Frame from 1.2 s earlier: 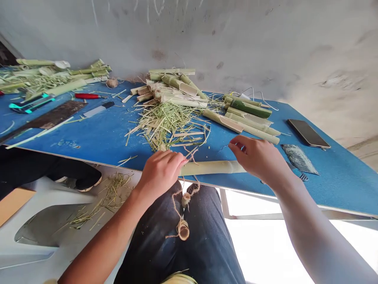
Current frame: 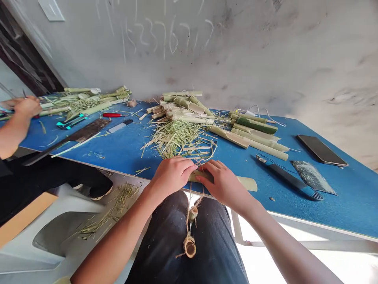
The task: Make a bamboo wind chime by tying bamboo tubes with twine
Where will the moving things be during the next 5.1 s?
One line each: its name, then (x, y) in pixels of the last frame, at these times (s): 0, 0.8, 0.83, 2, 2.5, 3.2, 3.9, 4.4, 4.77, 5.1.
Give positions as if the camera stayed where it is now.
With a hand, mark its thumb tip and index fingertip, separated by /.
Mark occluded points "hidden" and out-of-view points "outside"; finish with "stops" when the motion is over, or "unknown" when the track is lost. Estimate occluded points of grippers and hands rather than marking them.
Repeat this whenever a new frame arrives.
split bamboo slat: (243, 184) (242, 184) (242, 184) (237, 182) (236, 182) (240, 183) (237, 183) (234, 183) stops
jute twine: (197, 167) (192, 170) (192, 170) (191, 172) (195, 166) (193, 171) (188, 172) (186, 176) (187, 175) (187, 173)
short bamboo tube: (190, 247) (191, 247) (191, 247) (183, 217) (185, 217) (184, 220) (185, 220) (180, 219) (180, 218) (181, 221)
short bamboo tube: (193, 213) (194, 215) (194, 215) (188, 204) (188, 203) (190, 214) (190, 213) (184, 211) (185, 211) (186, 213)
left hand: (194, 166)/(193, 172) (199, 160)/(196, 169) (199, 160)/(197, 168) (196, 164)/(195, 167) (183, 168)/(188, 164) (193, 172)/(189, 182) (183, 176)/(187, 172) (184, 174)/(182, 175) (183, 174)/(182, 177) (183, 171)/(186, 175)
right hand: (197, 175)/(198, 175) (196, 177)/(199, 179) (197, 177)/(199, 179) (190, 172)/(191, 174) (192, 169)/(194, 174) (191, 177)/(196, 186) (188, 174)/(195, 180) (188, 174)/(192, 174) (190, 176)/(187, 176) (191, 173)/(189, 178)

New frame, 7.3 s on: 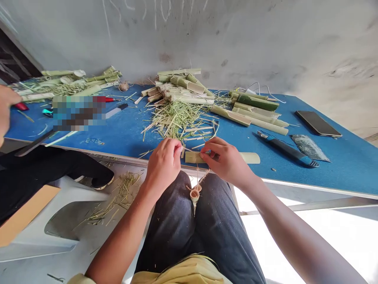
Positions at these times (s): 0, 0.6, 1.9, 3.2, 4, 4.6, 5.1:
split bamboo slat: (245, 158) (246, 157) (245, 156) (245, 156) (212, 161) stops
jute twine: (197, 162) (198, 160) (198, 162) (198, 164) (196, 171) (198, 167) (196, 172)
short bamboo tube: (194, 196) (196, 196) (198, 194) (196, 205) (193, 199) (191, 195) (188, 188)
short bamboo tube: (198, 189) (200, 188) (201, 186) (196, 187) (207, 182) (199, 190) (198, 188)
left hand: (180, 147)/(182, 151) (177, 151)/(178, 154) (180, 145)/(181, 148) (194, 171)/(196, 183) (188, 175)/(189, 186) (191, 174)/(193, 183) (185, 178)/(187, 175)
right hand: (202, 153)/(200, 157) (203, 153)/(197, 149) (199, 154)/(197, 158) (202, 150)/(201, 154) (201, 165)/(198, 157) stops

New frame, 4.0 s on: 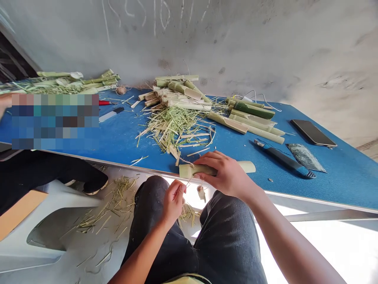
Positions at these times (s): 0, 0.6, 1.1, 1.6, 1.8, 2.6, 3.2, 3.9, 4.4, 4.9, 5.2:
split bamboo slat: (207, 170) (208, 170) (208, 170) (242, 164) (241, 164) (237, 167) (232, 162) (240, 165) (237, 165) stops
jute twine: (190, 180) (192, 175) (190, 181) (193, 156) (193, 159) (188, 173) (191, 169) stops
short bamboo tube: (186, 210) (184, 206) (180, 198) (188, 197) (190, 194) (190, 195) (191, 183) (193, 190) stops
short bamboo tube: (201, 192) (193, 201) (192, 199) (195, 203) (192, 204) (191, 204) (191, 191) (194, 199) stops
left hand: (182, 183)/(183, 195) (185, 183)/(188, 191) (178, 188)/(180, 184) (194, 166)/(196, 165) (193, 164)/(197, 168) (188, 166)/(189, 172) (185, 163)/(184, 176) (187, 174)/(189, 175) (186, 170)/(187, 173) (186, 170)/(188, 172) (188, 170)/(191, 171)
right hand: (195, 174)/(193, 165) (195, 175)/(194, 166) (195, 173)/(194, 166) (195, 156)/(196, 161) (193, 161)/(194, 162) (190, 177)/(185, 173) (196, 174)/(196, 173) (196, 167)/(197, 166) (194, 165)/(189, 168) (196, 166)/(192, 172) (195, 164)/(194, 173)

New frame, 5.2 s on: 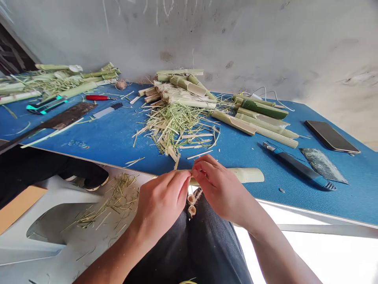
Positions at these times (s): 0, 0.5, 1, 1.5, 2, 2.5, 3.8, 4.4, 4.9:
split bamboo slat: (243, 174) (206, 177) (246, 175) (245, 175) (243, 175) (243, 175) (247, 174) (213, 176) (217, 177)
jute twine: (191, 174) (186, 171) (188, 172) (188, 171) (188, 168) (191, 169) (189, 168) (188, 167) (208, 168)
left hand: (187, 177)/(190, 178) (180, 168)/(178, 177) (187, 167)/(185, 177) (186, 166)/(183, 177) (172, 155)/(170, 167) (189, 166)/(192, 170) (185, 160)/(184, 165) (174, 160)/(172, 156) (204, 178)/(207, 179)
right hand: (196, 171)/(194, 180) (205, 161)/(199, 165) (186, 177)/(187, 172) (192, 174)/(187, 172) (195, 173)/(190, 175) (191, 172)/(187, 173) (202, 173)/(195, 172) (227, 166)/(220, 167) (208, 162)/(209, 168)

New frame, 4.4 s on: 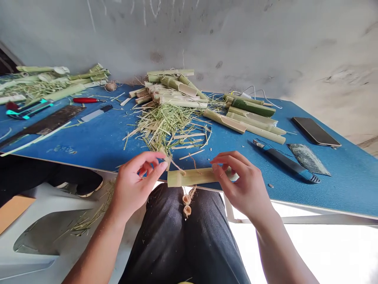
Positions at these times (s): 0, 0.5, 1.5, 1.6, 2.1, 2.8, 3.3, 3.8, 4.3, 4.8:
split bamboo slat: (204, 176) (208, 176) (213, 175) (211, 177) (213, 177) (214, 179) (214, 179) (214, 181) (241, 176) (239, 176)
jute twine: (178, 168) (198, 169) (208, 166) (206, 171) (199, 176) (197, 174) (196, 174) stops
left hand: (163, 162)/(162, 158) (195, 178)/(198, 179) (199, 169)/(205, 172) (195, 170)/(203, 176) (195, 176)/(199, 185) (195, 178)/(193, 174) (192, 175)/(194, 171) (192, 174)/(193, 170) (193, 174)/(197, 172) (190, 177)/(191, 177)
right hand: (216, 165)/(210, 166) (198, 162)/(199, 168) (212, 158)/(208, 169) (212, 163)/(213, 178) (200, 173)/(206, 182) (199, 172)/(197, 175) (199, 174)/(196, 178) (198, 174)/(192, 176) (202, 174)/(199, 184) (197, 174)/(196, 182)

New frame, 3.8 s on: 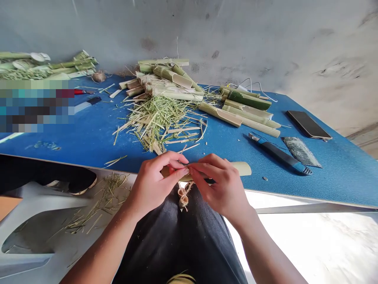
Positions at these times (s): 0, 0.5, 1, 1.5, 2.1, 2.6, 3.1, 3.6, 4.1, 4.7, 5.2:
split bamboo slat: (209, 175) (236, 169) (235, 169) (237, 170) (239, 172) (237, 172) (238, 173) (190, 175) (238, 172) (199, 175) (201, 175)
jute twine: (188, 168) (192, 170) (189, 171) (191, 170) (193, 166) (188, 165) (189, 167) (193, 156) (188, 162) (194, 160) (197, 158)
short bamboo tube: (182, 192) (182, 194) (181, 194) (183, 195) (184, 198) (182, 200) (183, 200) (184, 199) (184, 199) (182, 198) (181, 199)
short bamboo tube: (184, 200) (184, 202) (183, 203) (185, 201) (186, 207) (184, 207) (186, 208) (187, 207) (187, 208) (184, 207) (184, 208)
left hand: (186, 168)/(187, 165) (187, 169)/(191, 167) (184, 171)/(185, 172) (186, 170)/(188, 175) (186, 165)/(190, 168) (183, 164)/(186, 167) (182, 166)/(182, 174) (185, 156)/(182, 163) (181, 161)/(172, 163) (190, 167)/(193, 164) (205, 160)/(197, 164)
right hand: (192, 169)/(187, 171) (197, 168)/(194, 178) (192, 168)/(191, 177) (193, 168)/(191, 177) (194, 163)/(194, 175) (192, 162)/(191, 173) (191, 164)/(192, 175) (193, 160)/(191, 156) (188, 159)/(187, 163) (194, 158)/(194, 163) (196, 156)/(197, 162)

